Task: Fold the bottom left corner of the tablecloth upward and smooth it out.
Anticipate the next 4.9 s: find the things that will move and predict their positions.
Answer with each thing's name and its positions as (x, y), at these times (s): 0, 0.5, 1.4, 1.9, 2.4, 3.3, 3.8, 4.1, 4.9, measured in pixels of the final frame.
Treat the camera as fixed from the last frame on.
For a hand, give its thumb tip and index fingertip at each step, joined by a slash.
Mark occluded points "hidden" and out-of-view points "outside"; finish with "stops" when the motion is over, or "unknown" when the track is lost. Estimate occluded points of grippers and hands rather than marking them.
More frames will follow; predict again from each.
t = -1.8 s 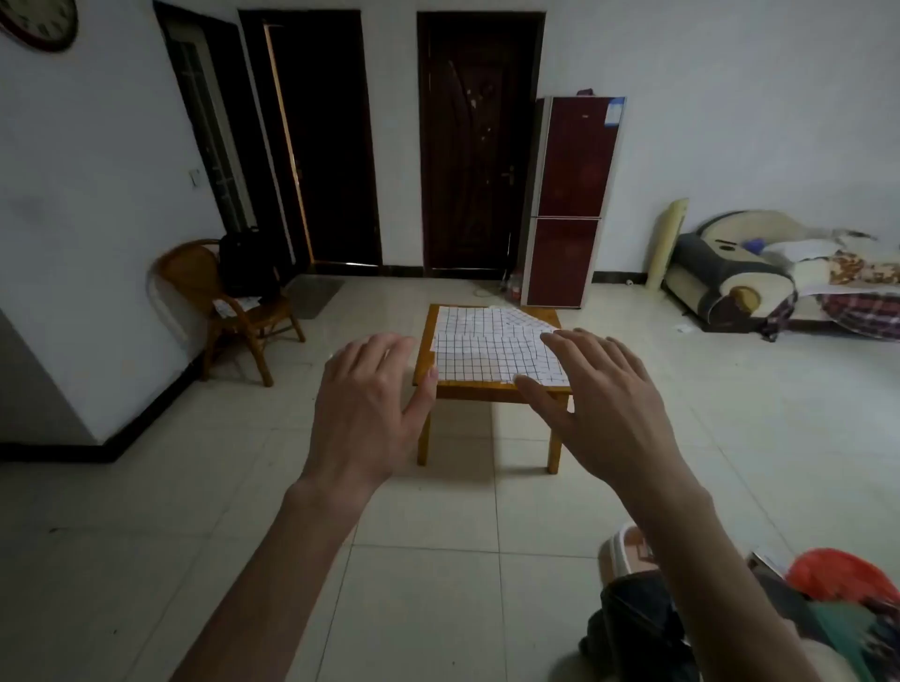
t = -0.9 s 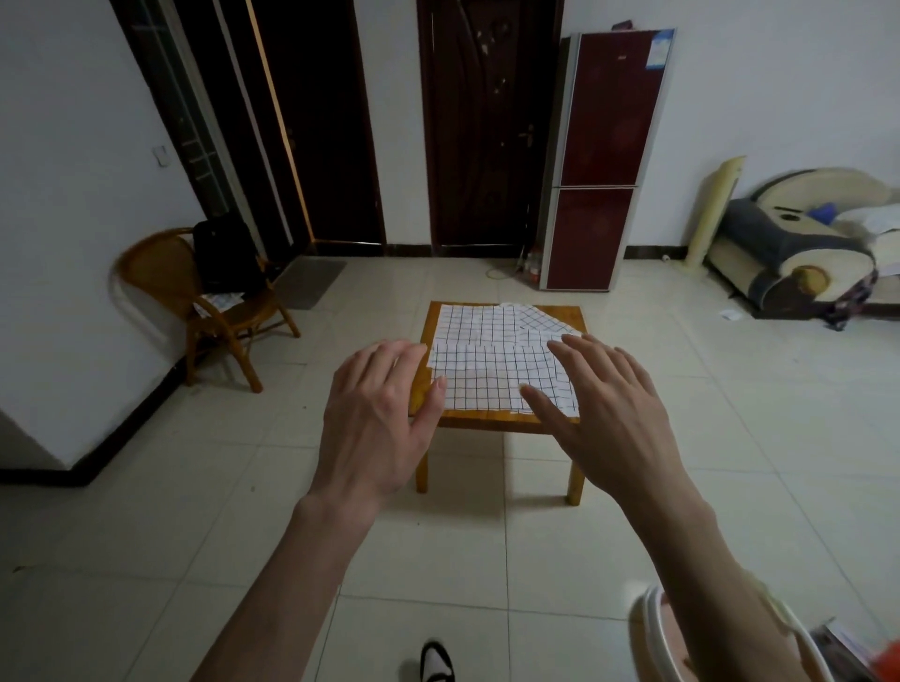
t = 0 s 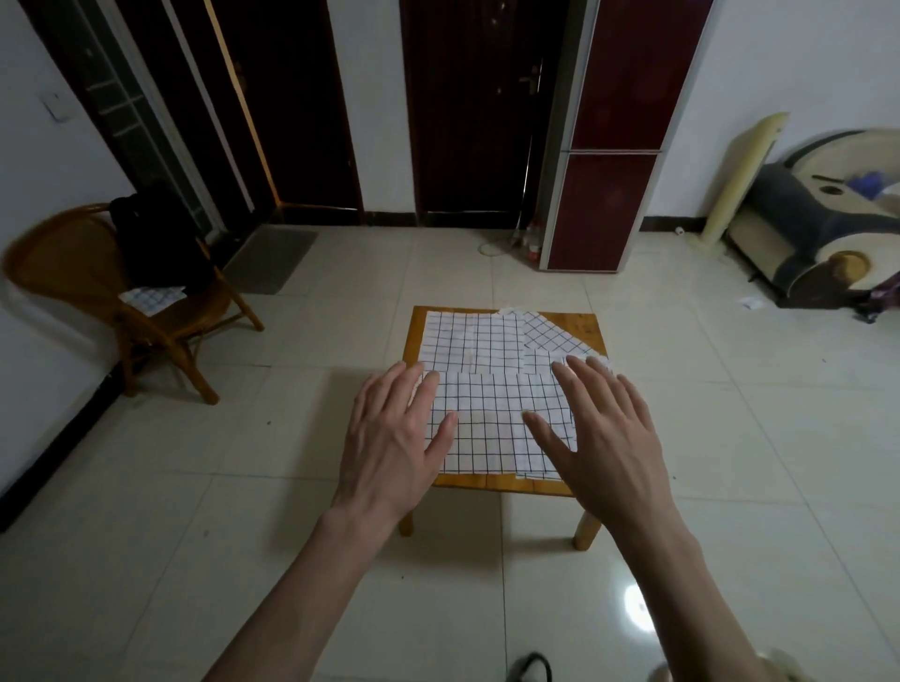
white grid-patterned cloth: (488, 425) (488, 425) (488, 425) (488, 425) (490, 426) (490, 434) (490, 437) (491, 438) (487, 388)
left hand: (448, 411)/(427, 375) (489, 333)/(472, 314) (478, 381)/(469, 371) (486, 416)/(478, 406) (495, 432)/(483, 414) (492, 431)/(491, 412) (470, 432)/(467, 416) (460, 440)/(468, 424) (453, 370)/(457, 365)
right hand: (529, 411)/(558, 366) (551, 339)/(567, 312) (518, 385)/(528, 367) (511, 413)/(513, 400) (506, 425)/(507, 406) (513, 428)/(511, 410) (511, 429)/(510, 416) (513, 426)/(511, 423) (514, 364)/(513, 359)

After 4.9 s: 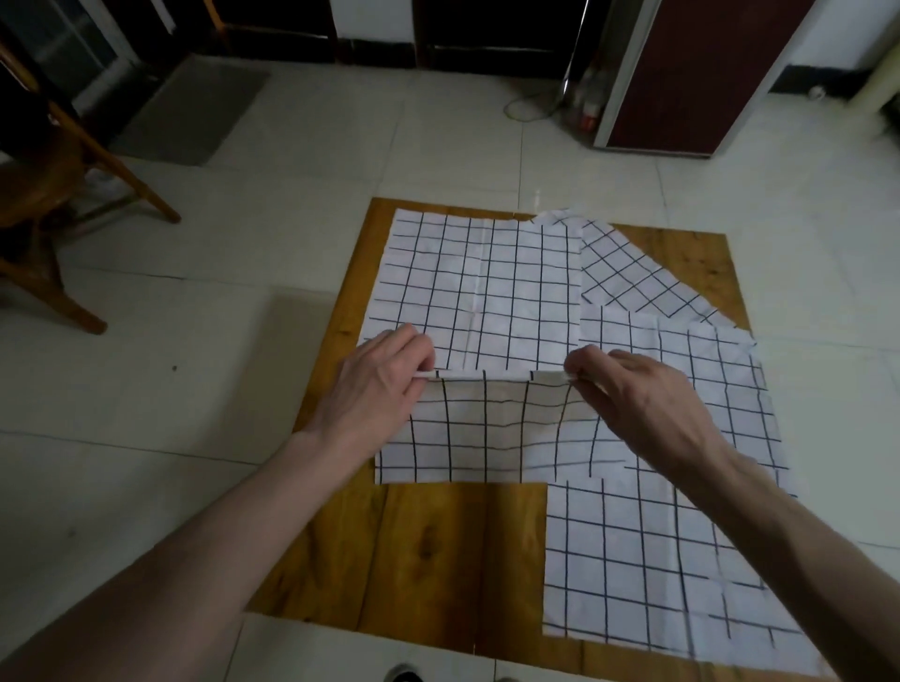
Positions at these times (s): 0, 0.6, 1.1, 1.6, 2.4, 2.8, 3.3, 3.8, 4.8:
white grid-patterned cloth: (499, 419) (504, 425) (501, 449) (514, 456) (529, 467) (529, 465) (528, 472) (536, 477) (521, 472)
left hand: (416, 380)/(425, 374) (420, 480)/(430, 467) (411, 552)/(431, 510) (431, 540)/(444, 500) (465, 577)/(469, 520) (462, 578)/(470, 522) (467, 588)/(472, 532) (515, 566)/(510, 510) (475, 568)/(470, 518)
right hand: (578, 382)/(574, 367) (593, 501)/(572, 457) (587, 549)/(568, 500) (582, 567)/(580, 518) (498, 590)/(513, 524) (590, 606)/(612, 544) (614, 597)/(629, 542) (632, 546)/(658, 548) (628, 513)/(621, 555)

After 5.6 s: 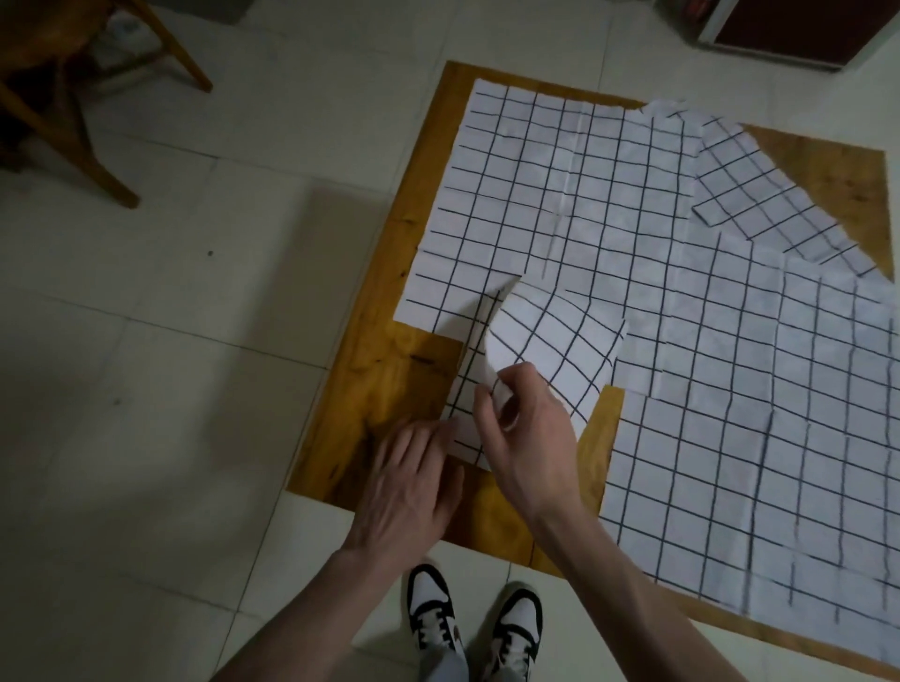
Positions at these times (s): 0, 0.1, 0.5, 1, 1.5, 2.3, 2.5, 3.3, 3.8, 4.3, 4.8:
white grid-patterned cloth: (541, 359) (537, 361) (535, 392) (531, 404) (535, 411) (534, 419) (531, 417) (505, 439) (519, 451) (501, 488) (538, 426)
left hand: (457, 467)/(449, 427) (445, 463)/(433, 414) (451, 469)/(446, 424) (494, 509)/(506, 452) (447, 455)/(473, 437) (467, 424)/(444, 408) (455, 421)/(450, 423) (414, 458)/(424, 475) (418, 480)/(428, 487) (421, 507)/(415, 516) (450, 423)/(448, 413)
right hand: (480, 388)/(493, 396) (469, 397)/(482, 404) (466, 447)/(472, 439) (586, 349)/(605, 303) (602, 372)/(610, 347) (606, 410)/(626, 383) (601, 403)/(600, 417) (581, 413)/(582, 420) (605, 444)/(604, 451) (586, 469)/(591, 476) (619, 431)/(619, 437)

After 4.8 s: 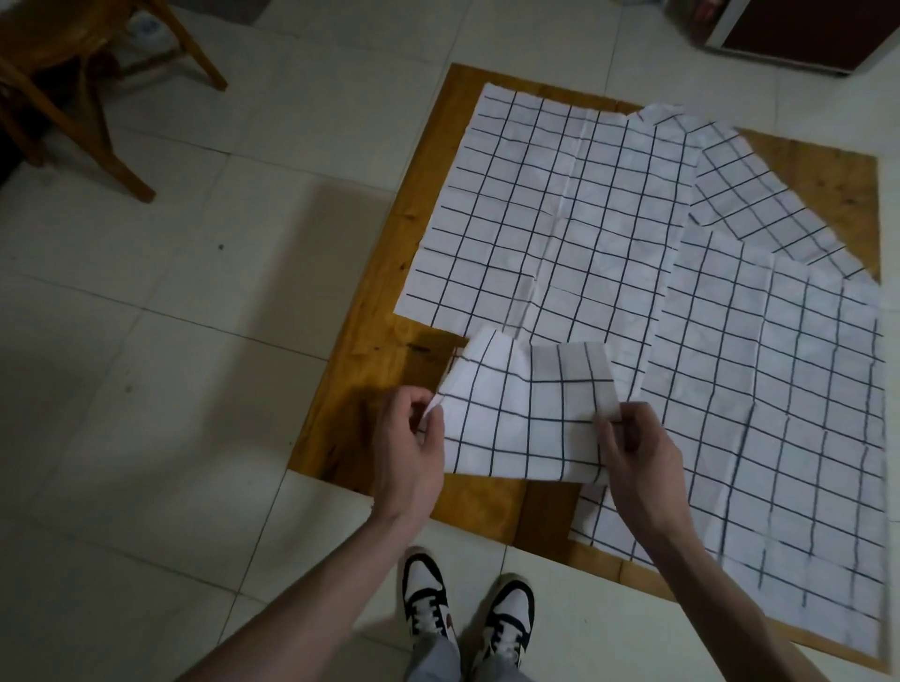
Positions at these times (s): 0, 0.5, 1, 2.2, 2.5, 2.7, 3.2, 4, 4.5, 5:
white grid-patterned cloth: (523, 411) (507, 392) (481, 426) (465, 436) (470, 435) (473, 435) (478, 426) (477, 433) (478, 424) (471, 424)
left hand: (440, 406)/(438, 397) (424, 388)/(423, 387) (407, 424)/(407, 433) (396, 462)/(382, 439) (389, 468)/(377, 423) (390, 472)/(390, 418) (447, 480)/(433, 431) (457, 483)/(438, 426) (446, 467)/(435, 406) (429, 430)/(406, 376)
right hand: (600, 418)/(600, 423) (582, 396)/(583, 391) (548, 425)/(556, 435) (530, 488)/(533, 392) (539, 481)/(545, 394) (539, 457)/(552, 392) (464, 489)/(475, 431) (536, 477)/(554, 416) (526, 489)/(549, 423) (522, 486)/(550, 422)

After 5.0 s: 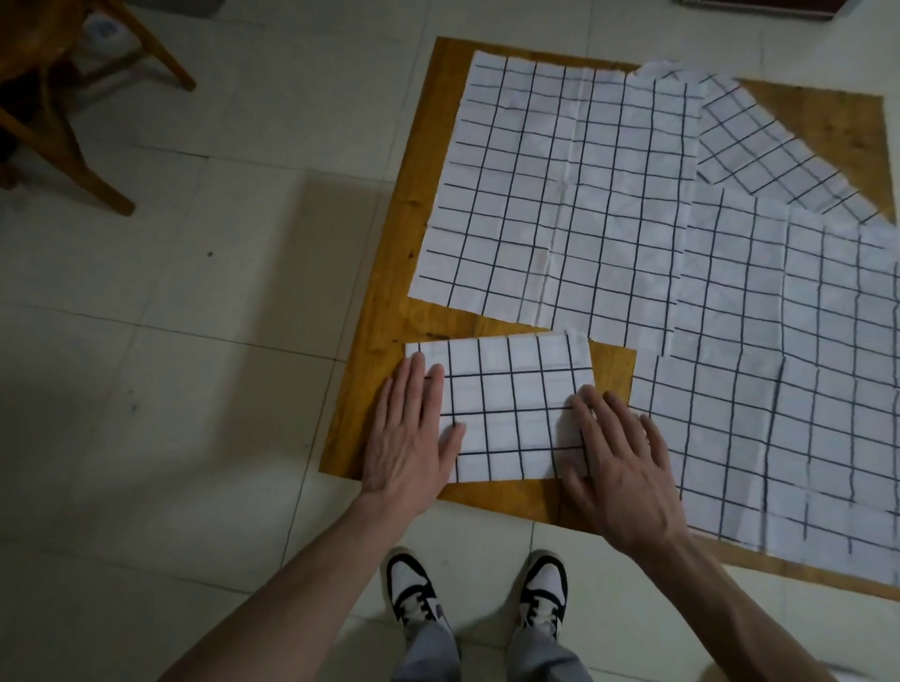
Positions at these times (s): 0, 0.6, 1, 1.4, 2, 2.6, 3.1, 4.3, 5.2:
white grid-patterned cloth: (502, 408) (501, 406) (503, 405) (507, 405) (468, 399) (456, 415) (456, 411) (522, 372) (528, 373)
left hand: (460, 419)/(430, 366) (484, 464)/(479, 408) (486, 458)/(479, 405) (488, 457)/(480, 405) (436, 465)/(420, 416) (406, 442)/(422, 429) (434, 453)/(419, 412) (469, 463)/(465, 410) (482, 454)/(479, 395)
right hand: (561, 464)/(581, 397) (549, 434)/(617, 403) (558, 435)/(594, 432) (563, 432)/(599, 412) (475, 444)/(476, 422) (422, 485)/(441, 441) (499, 389)/(515, 355) (555, 400)/(537, 430) (486, 459)/(509, 398)

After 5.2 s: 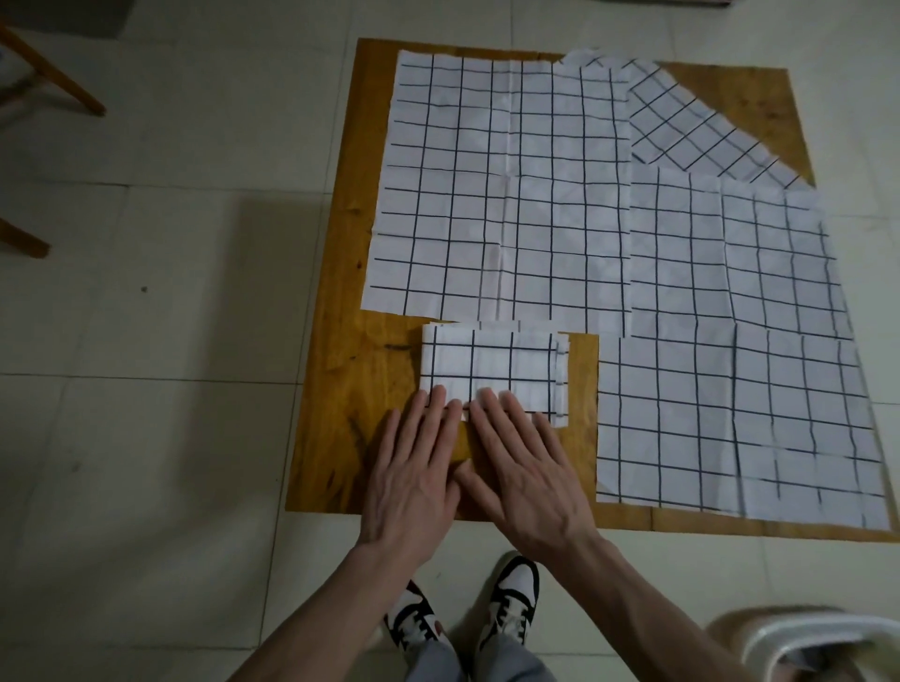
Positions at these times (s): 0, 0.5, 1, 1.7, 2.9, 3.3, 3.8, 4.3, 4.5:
white grid-patterned cloth: (495, 373) (494, 375) (495, 376) (496, 374) (490, 422) (449, 434) (388, 424) stops
left hand: (459, 464)/(448, 402) (464, 461)/(450, 402) (429, 435)/(406, 388) (479, 423)/(459, 381) (451, 401)/(439, 362) (409, 382)/(403, 375) (340, 400)/(340, 391) (342, 412)/(329, 394) (346, 411)/(325, 382)
right hand: (463, 469)/(479, 402) (501, 471)/(528, 401) (502, 470)/(531, 401) (522, 435)/(533, 397) (469, 375)/(488, 291) (476, 388)/(467, 378) (430, 386)/(443, 361) (421, 400)/(435, 352) (416, 394)/(437, 347)

